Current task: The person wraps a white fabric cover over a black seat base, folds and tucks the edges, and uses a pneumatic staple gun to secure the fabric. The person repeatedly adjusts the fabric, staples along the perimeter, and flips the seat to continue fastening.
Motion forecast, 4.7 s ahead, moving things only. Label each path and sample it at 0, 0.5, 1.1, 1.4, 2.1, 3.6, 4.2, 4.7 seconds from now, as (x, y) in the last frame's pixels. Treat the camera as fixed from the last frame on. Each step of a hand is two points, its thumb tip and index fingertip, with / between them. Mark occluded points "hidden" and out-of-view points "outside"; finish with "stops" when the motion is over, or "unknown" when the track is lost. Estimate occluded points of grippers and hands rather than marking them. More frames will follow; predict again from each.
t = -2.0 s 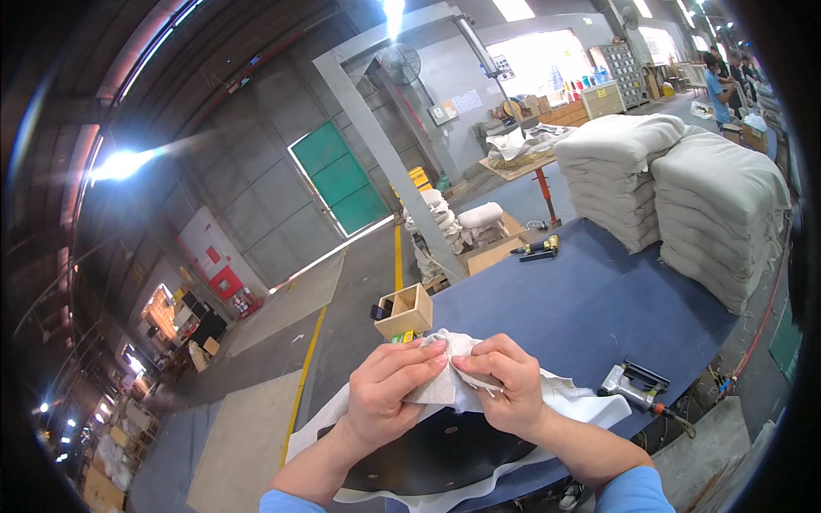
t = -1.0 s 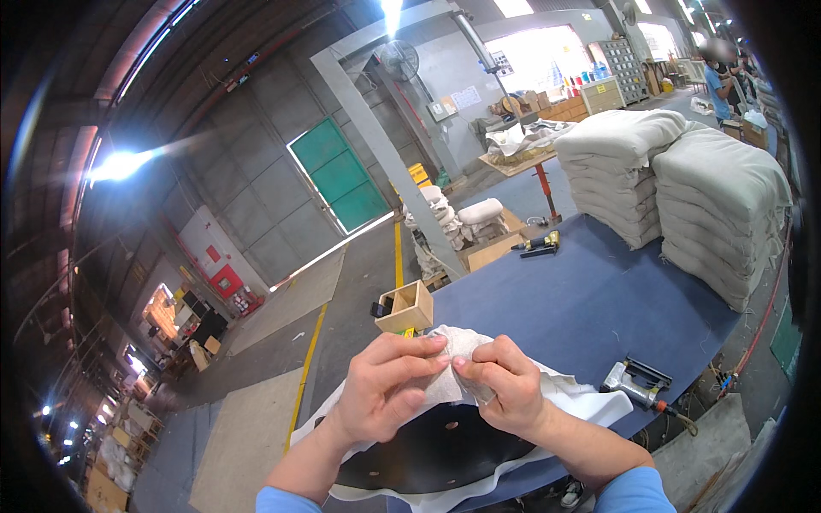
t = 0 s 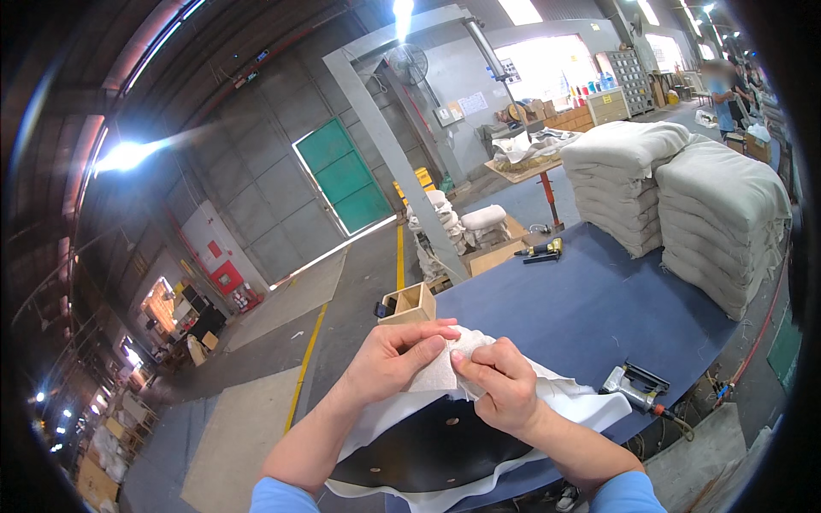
black seat base with white fabric cover: (443, 428) (440, 430) (457, 415) (471, 427) (432, 446) (417, 444) (398, 468) (410, 481)
pneumatic staple gun: (634, 387) (634, 387) (634, 387) (632, 386) (657, 365) (559, 420) (643, 371) (625, 391)
left hand: (441, 341)/(455, 338) (445, 351)/(454, 340) (432, 361)/(433, 337) (402, 366)/(404, 344) (452, 390)/(450, 359) (447, 385)/(443, 341) (430, 419)/(397, 357) (454, 425)/(419, 370)
right hand: (469, 373)/(456, 358) (467, 375)/(452, 364) (514, 415)/(510, 398) (631, 392)/(633, 379) (644, 384)/(647, 363) (529, 443)/(552, 376) (631, 370)/(626, 344) (502, 406)/(482, 302)

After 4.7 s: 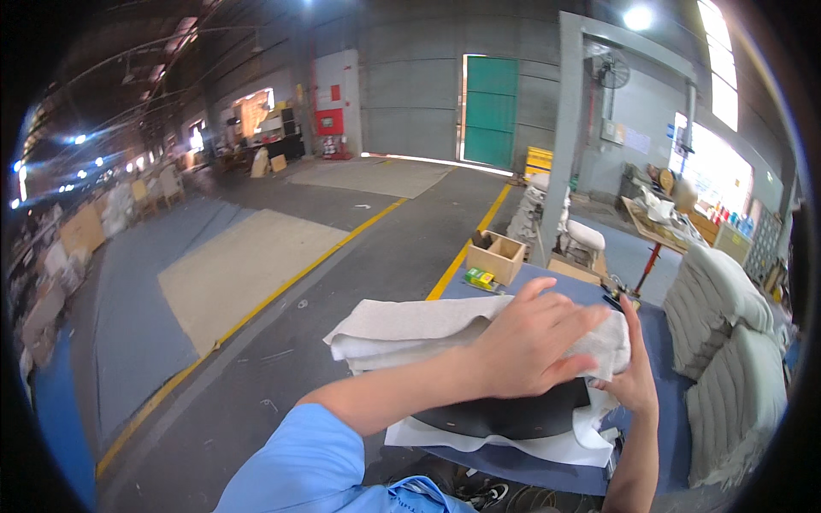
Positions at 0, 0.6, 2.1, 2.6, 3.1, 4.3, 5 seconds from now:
black seat base with white fabric cover: (481, 400) (519, 375) (545, 368) (545, 356) (537, 350) (544, 361) (548, 364)
pneumatic staple gun: (615, 451) (590, 438) stops
left hand: (591, 371)/(601, 312) (390, 317)/(424, 313) (496, 317)/(508, 297) (478, 293)/(495, 287) (497, 290)/(502, 284) (508, 295)/(514, 291) (515, 297)/(519, 295)
right hand: (589, 385)/(622, 301) (652, 370)/(664, 345) (544, 318)/(528, 298) (515, 284)/(515, 282) (508, 280)/(507, 276) (521, 295)/(523, 286) (534, 303)/(533, 290)

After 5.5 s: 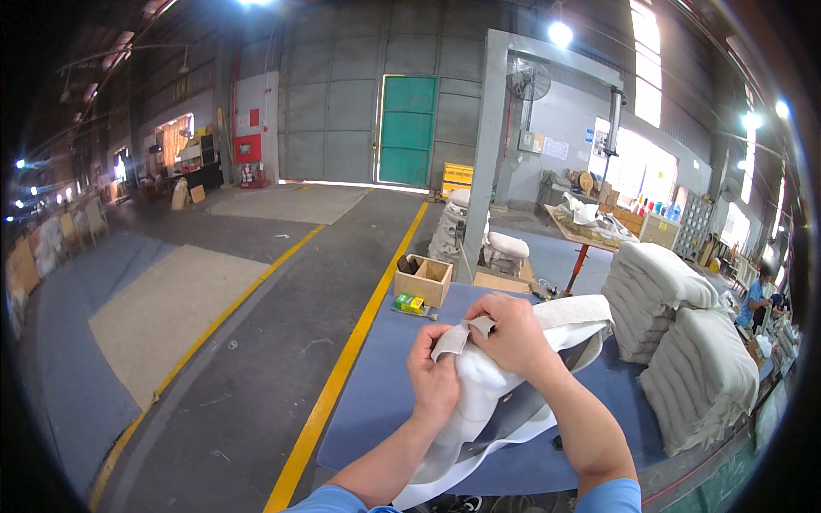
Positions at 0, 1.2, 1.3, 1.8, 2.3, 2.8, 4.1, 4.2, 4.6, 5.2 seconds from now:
black seat base with white fabric cover: (500, 390) (499, 388) (499, 386) (501, 397) (483, 376) (483, 384) (534, 380) (531, 381) (515, 374) (516, 370)
left hand: (458, 335)/(454, 331) (448, 342)/(446, 323) (445, 342)/(442, 321) (444, 373)/(434, 357) (461, 402)/(435, 391) (456, 412)/(442, 393) (517, 409)/(500, 409) (511, 404)/(496, 406) (479, 373)/(470, 361) (483, 379)/(488, 360)
right hand: (471, 331)/(471, 318) (464, 328)/(461, 320) (462, 329)/(458, 320) (469, 364)/(451, 354) (475, 387)/(452, 378) (488, 376)/(459, 368) (537, 380)/(534, 381) (535, 374)/(528, 375) (510, 366)/(498, 362) (517, 357)/(504, 351)

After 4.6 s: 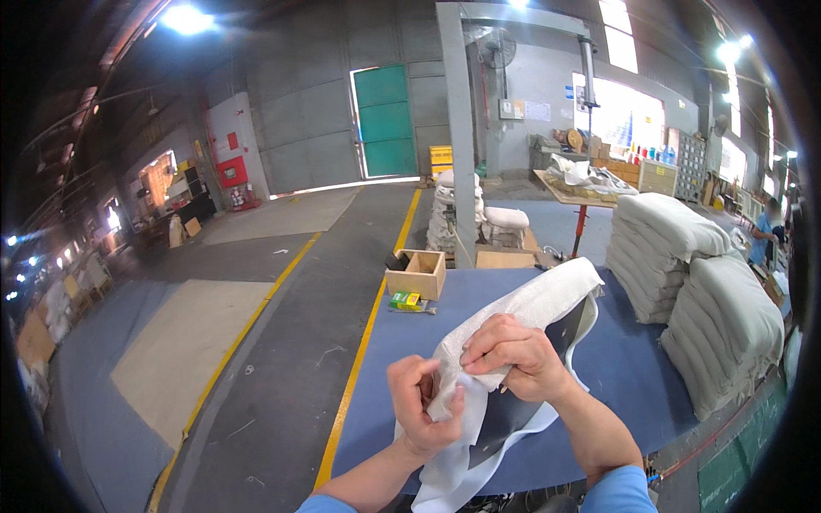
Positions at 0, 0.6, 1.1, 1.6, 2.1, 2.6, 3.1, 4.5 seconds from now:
left hand: (455, 386)/(444, 373) (462, 391)/(463, 371) (458, 389)/(453, 374) (444, 376)/(439, 371) (445, 373)/(435, 363) (462, 395)/(457, 365) (462, 388)/(466, 371) (459, 398)/(467, 376)
right hand: (494, 371)/(473, 372) (499, 361)/(478, 360) (486, 361)/(464, 353) (469, 365)/(469, 350) (462, 363)/(467, 347) (473, 372)/(476, 361) (478, 374)/(477, 360) (498, 361)/(472, 357)

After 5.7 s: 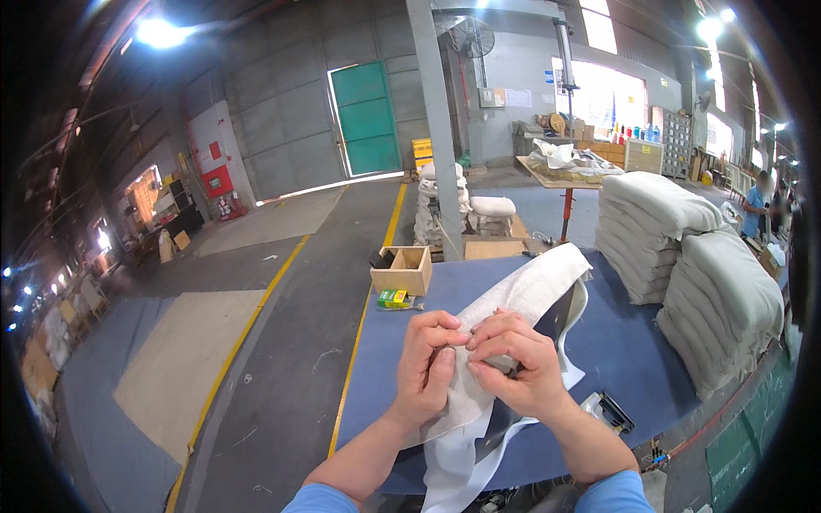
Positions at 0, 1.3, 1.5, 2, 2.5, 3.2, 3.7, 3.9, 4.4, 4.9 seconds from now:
black seat base with white fabric cover: (498, 366) (514, 357) (516, 355) (520, 354) (531, 357) (510, 373) (505, 380) (499, 371) (503, 367) (509, 371)
pneumatic staple gun: (605, 413) (605, 413) (605, 413) (605, 413) (605, 413) (606, 415) (597, 406) (550, 423) (530, 423) (525, 440)
left hand: (452, 353)/(464, 335) (441, 362)/(446, 350) (457, 364)/(446, 350) (467, 379)/(461, 361) (455, 372)/(437, 360) (452, 374)/(439, 361) (468, 382)/(453, 362) (466, 384)/(453, 361) (468, 388)/(460, 364) (464, 394)/(449, 368)
right hand: (473, 370)/(480, 361) (458, 370)/(468, 367) (460, 374)/(468, 369) (473, 385)/(481, 379) (465, 388)/(465, 381) (598, 423)/(606, 403) (565, 436)/(576, 369) (521, 452)/(526, 380) (513, 445)/(511, 379) (513, 450)/(504, 388)

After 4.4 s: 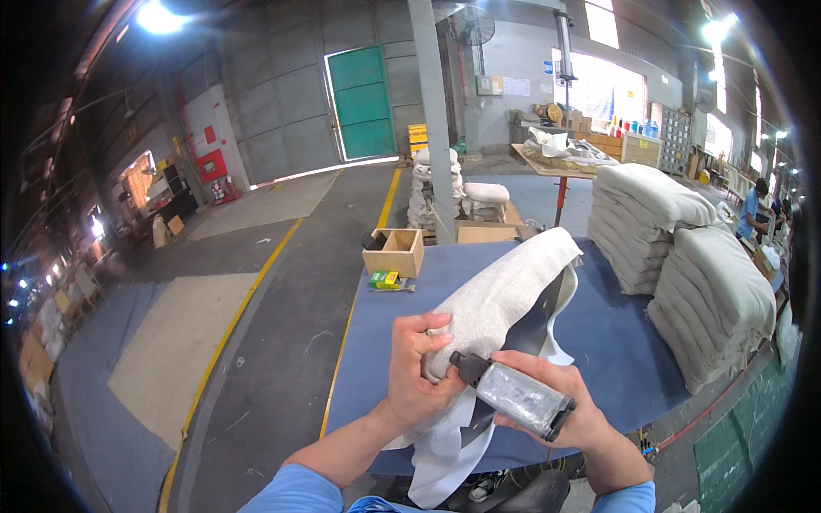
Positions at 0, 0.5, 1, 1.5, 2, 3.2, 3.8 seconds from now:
black seat base with white fabric cover: (490, 344) (496, 348) (479, 355) (495, 362) (491, 365) (480, 357) (466, 349)
pneumatic staple gun: (516, 395) (511, 412) (585, 406) (616, 435) (616, 435) (616, 435) (572, 413)
left hand: (456, 364)/(447, 338) (452, 371)/(436, 343) (400, 361)/(382, 346) (407, 416)/(389, 390) (455, 374)/(461, 296) (468, 328)/(454, 281) (440, 326)/(430, 283)
right hand: (500, 422)/(497, 354) (500, 427)/(490, 362) (565, 405)/(565, 375) (560, 344)/(572, 308) (503, 328)/(487, 318) (479, 333)/(472, 358) (554, 415)/(567, 405)

